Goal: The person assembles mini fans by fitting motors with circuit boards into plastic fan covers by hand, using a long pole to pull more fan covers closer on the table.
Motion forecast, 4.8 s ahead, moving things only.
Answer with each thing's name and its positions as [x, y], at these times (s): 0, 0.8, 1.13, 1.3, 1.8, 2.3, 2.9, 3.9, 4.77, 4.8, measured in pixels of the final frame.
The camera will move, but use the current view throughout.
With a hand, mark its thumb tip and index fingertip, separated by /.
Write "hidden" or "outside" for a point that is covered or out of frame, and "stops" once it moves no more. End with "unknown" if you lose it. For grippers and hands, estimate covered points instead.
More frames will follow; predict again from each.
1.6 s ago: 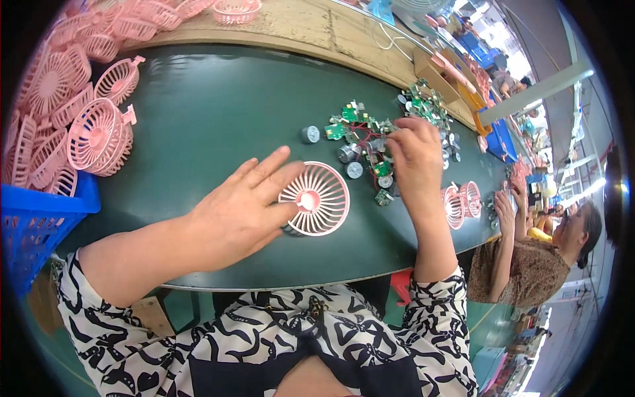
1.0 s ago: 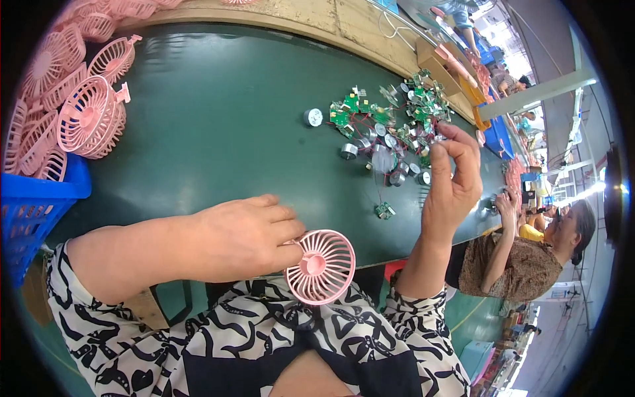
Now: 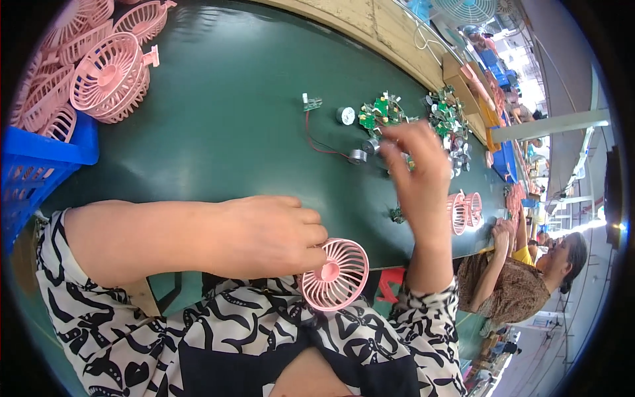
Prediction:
pink fan cover: [334, 274] [335, 246] [333, 247] [337, 235] [335, 230] [329, 231] [337, 226] [465, 213] stops
pink fan cover: [106, 72] [106, 72] [106, 72] [106, 72] [106, 72] [106, 72] [92, 71] [265, 58] [283, 70] [282, 70]
motor with wired circuit board: [358, 157] [375, 194] [373, 201] [387, 205] [337, 231] [329, 232] [331, 227] hidden hidden hidden
left hand: [282, 265]/[296, 256] [280, 241]/[297, 234] [278, 244]/[291, 235] [280, 236]/[295, 225] [284, 236]/[298, 224] [279, 236]/[292, 224] [182, 52]/[178, 19] [264, 147]/[298, 130] [273, 146]/[308, 123] [272, 143]/[308, 123]
right hand: [370, 149]/[376, 131] [368, 199]/[375, 188] [365, 214]/[376, 196] [370, 218]/[383, 200] [343, 245]/[336, 219] [335, 249]/[331, 221] [326, 260]/[326, 235] [426, 203]/[438, 187] [355, 203]/[346, 175] [355, 202]/[348, 173]

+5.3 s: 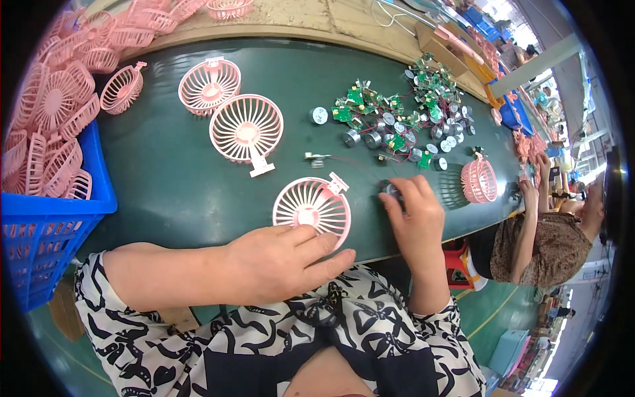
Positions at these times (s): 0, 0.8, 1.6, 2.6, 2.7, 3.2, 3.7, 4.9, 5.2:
pink fan cover: [312, 211] [342, 236] [334, 224] [493, 182] [492, 182] [492, 182] [492, 182] hidden hidden
pink fan cover: [246, 129] [246, 129] [246, 129] [287, 154] [302, 172] [309, 190] [337, 262] [344, 226] [336, 221]
motor with wired circuit board: [390, 192] [342, 234] [335, 228] hidden hidden hidden hidden hidden hidden
motor with wired circuit board: [432, 231] [432, 231] [432, 231] [432, 231] [435, 230] [454, 198] [363, 198] [339, 232] [333, 224]
left hand: [307, 270]/[337, 255] [292, 254]/[308, 242] [293, 258]/[304, 247] [264, 197]/[297, 178] [274, 218]/[307, 200] [263, 213]/[282, 190] [283, 265]/[300, 252] [303, 239]/[313, 225] [293, 212]/[308, 180]
right hand: [381, 198]/[392, 186] [339, 245]/[344, 229] [334, 268]/[334, 226] [465, 201]/[477, 190] [435, 222]/[448, 210] [451, 188]/[447, 182] [355, 200]/[370, 194] [343, 263]/[346, 230] [342, 256]/[333, 233]

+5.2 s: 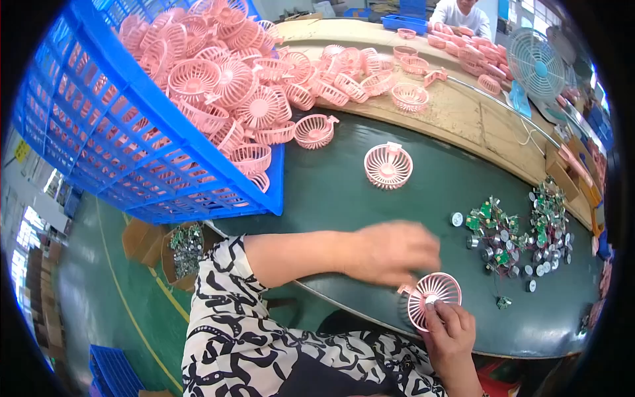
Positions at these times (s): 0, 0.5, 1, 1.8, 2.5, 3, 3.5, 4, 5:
pink fan cover: [434, 302] [546, 313] stops
pink fan cover: [388, 166] [399, 181] [424, 253] [424, 279] [423, 297] [419, 294] [426, 300] [424, 295] [433, 306]
motor with wired circuit board: hidden hidden hidden [452, 276] [435, 305] [423, 301] [426, 301] [421, 295] [430, 304]
left hand: [408, 280]/[430, 261] [384, 202]/[393, 185] [395, 267]/[422, 245] [389, 280]/[407, 266] [389, 290]/[399, 286] [389, 289]/[399, 285] [393, 295]/[398, 287] [390, 290]/[395, 283] [408, 239]/[426, 222]
right hand: [422, 334]/[426, 309] [524, 330]/[536, 320] [490, 311]/[504, 294] [482, 274]/[490, 260] [435, 315]/[442, 294] [426, 317]/[427, 293] [412, 332]/[421, 302] [410, 327]/[415, 297] [422, 335]/[425, 306]

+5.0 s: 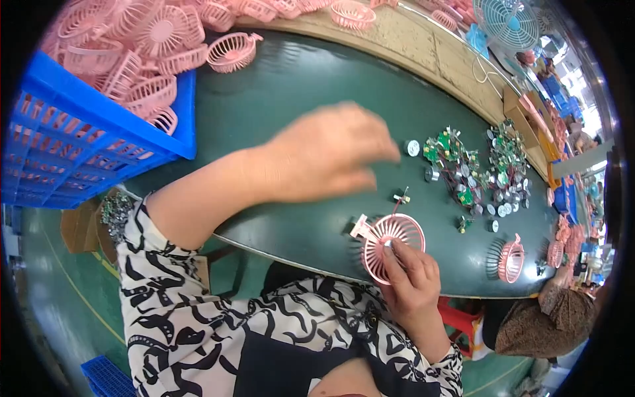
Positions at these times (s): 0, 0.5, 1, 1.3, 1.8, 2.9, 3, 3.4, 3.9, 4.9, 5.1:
pink fan cover: [393, 248] [452, 250] [522, 253] stops
pink fan cover: [232, 53] [234, 44] [257, 55] [393, 162] [414, 221] [405, 268] [407, 266] [407, 263] [408, 250] [408, 244] [408, 245]
motor with wired circuit board: [388, 244] [450, 248] hidden hidden hidden hidden hidden hidden hidden hidden hidden
motor with wired circuit board: hidden hidden hidden hidden [478, 144] [437, 210] [436, 212] [451, 224] [402, 257] [400, 251] [400, 249]
tangle of motors and circuit boards: [456, 167] [456, 167] [456, 167] [456, 167] [454, 162] [446, 156] stops
left hand: [355, 168]/[379, 147] [245, 67]/[252, 43] [256, 62]/[258, 50] [346, 193]/[368, 192] [374, 255]/[388, 245] [350, 290]/[361, 279] [351, 290]/[363, 280] [356, 268]/[378, 253] [356, 254]/[371, 245] [364, 248]/[373, 240] [360, 249]/[370, 243]
right hand: [382, 278]/[383, 248] [429, 274]/[445, 252] [502, 258]/[517, 245] [468, 240]/[484, 223] [483, 123]/[485, 128] [431, 229]/[442, 207] [430, 236]/[443, 212] [440, 235]/[452, 218] [397, 267]/[405, 249] [398, 268]/[400, 239] [391, 292]/[397, 247]

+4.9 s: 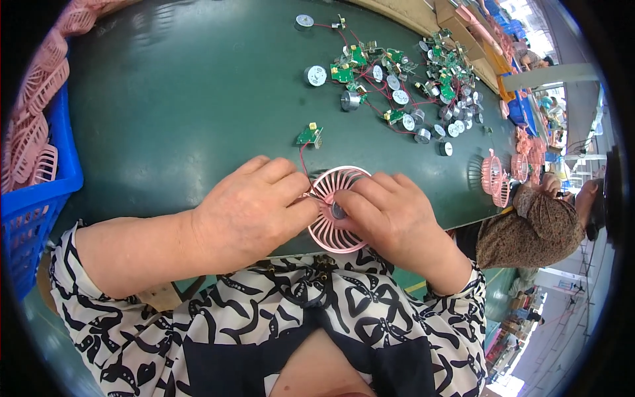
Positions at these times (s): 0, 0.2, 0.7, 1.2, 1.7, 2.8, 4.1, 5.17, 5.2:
pink fan cover: [341, 209] [341, 211] [414, 183] [482, 183] stops
motor with wired circuit board: [339, 210] [337, 210] [403, 182] hidden hidden hidden hidden hidden hidden
tangle of motors and circuit boards: [373, 81] [373, 81] [373, 81] [380, 86] [398, 88] stops
left hand: [293, 219]/[302, 208] [291, 220]/[300, 210] [282, 200]/[308, 166] [314, 94]/[327, 52] [294, 106]/[306, 64] [270, 111]/[284, 90] [281, 113]/[290, 102] [296, 128]/[308, 116] [297, 129]/[309, 116]
right hand: [342, 228]/[334, 196] [342, 257]/[333, 209] [392, 215]/[400, 190] [454, 186]/[470, 168] [455, 100]/[459, 83] [486, 82]/[493, 81] [437, 210]/[437, 177] outside outside

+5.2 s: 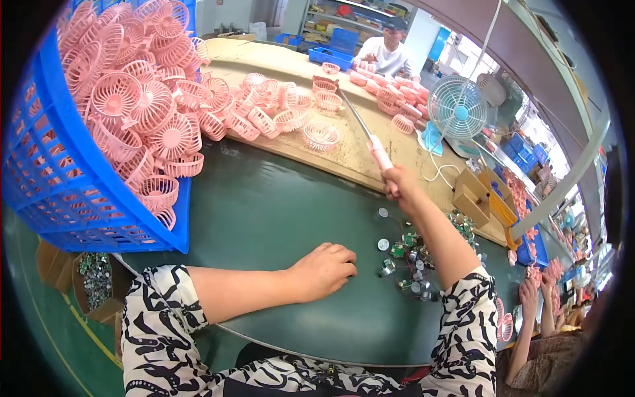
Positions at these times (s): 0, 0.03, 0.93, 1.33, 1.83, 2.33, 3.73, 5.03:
long metal pole with pink handle: [360, 122] [361, 122] [364, 111] [385, 190] [387, 247] [423, 200] [425, 165] [428, 238]
pink fan cover: [320, 136] [320, 136] [320, 136] [320, 136] [316, 209] [310, 240] stops
pink fan cover: hidden hidden [212, 122] [198, 220] [245, 221] [223, 245] stops
pink fan cover: [291, 120] [291, 120] [291, 120] [291, 120] [272, 178] [244, 198] stops
pink fan cover: hidden hidden hidden hidden [294, 140] [262, 166] stops
pink fan cover: [325, 86] [325, 86] [325, 86] [323, 115] [314, 167] [280, 203] stops
pink fan cover: [328, 101] [328, 101] [328, 101] [347, 133] [366, 156] stops
pink fan cover: [403, 124] [403, 124] [403, 124] [403, 124] [403, 124] [403, 124] [403, 124] [407, 169]
pink fan cover: hidden hidden hidden hidden hidden hidden [388, 104] [388, 146]
left hand: [339, 281]/[348, 274] [339, 282]/[349, 275] [342, 283]/[350, 277] [340, 281]/[348, 277] [336, 287]/[347, 280] [336, 299]/[349, 294] [336, 322]/[348, 316] [334, 322]/[348, 315]
right hand: [376, 175]/[374, 172] [375, 170]/[374, 168] [373, 160]/[377, 156] [420, 293]/[420, 271] [436, 382]/[439, 354] [444, 341]/[449, 313] [427, 233]/[440, 207] [422, 376]/[447, 345]

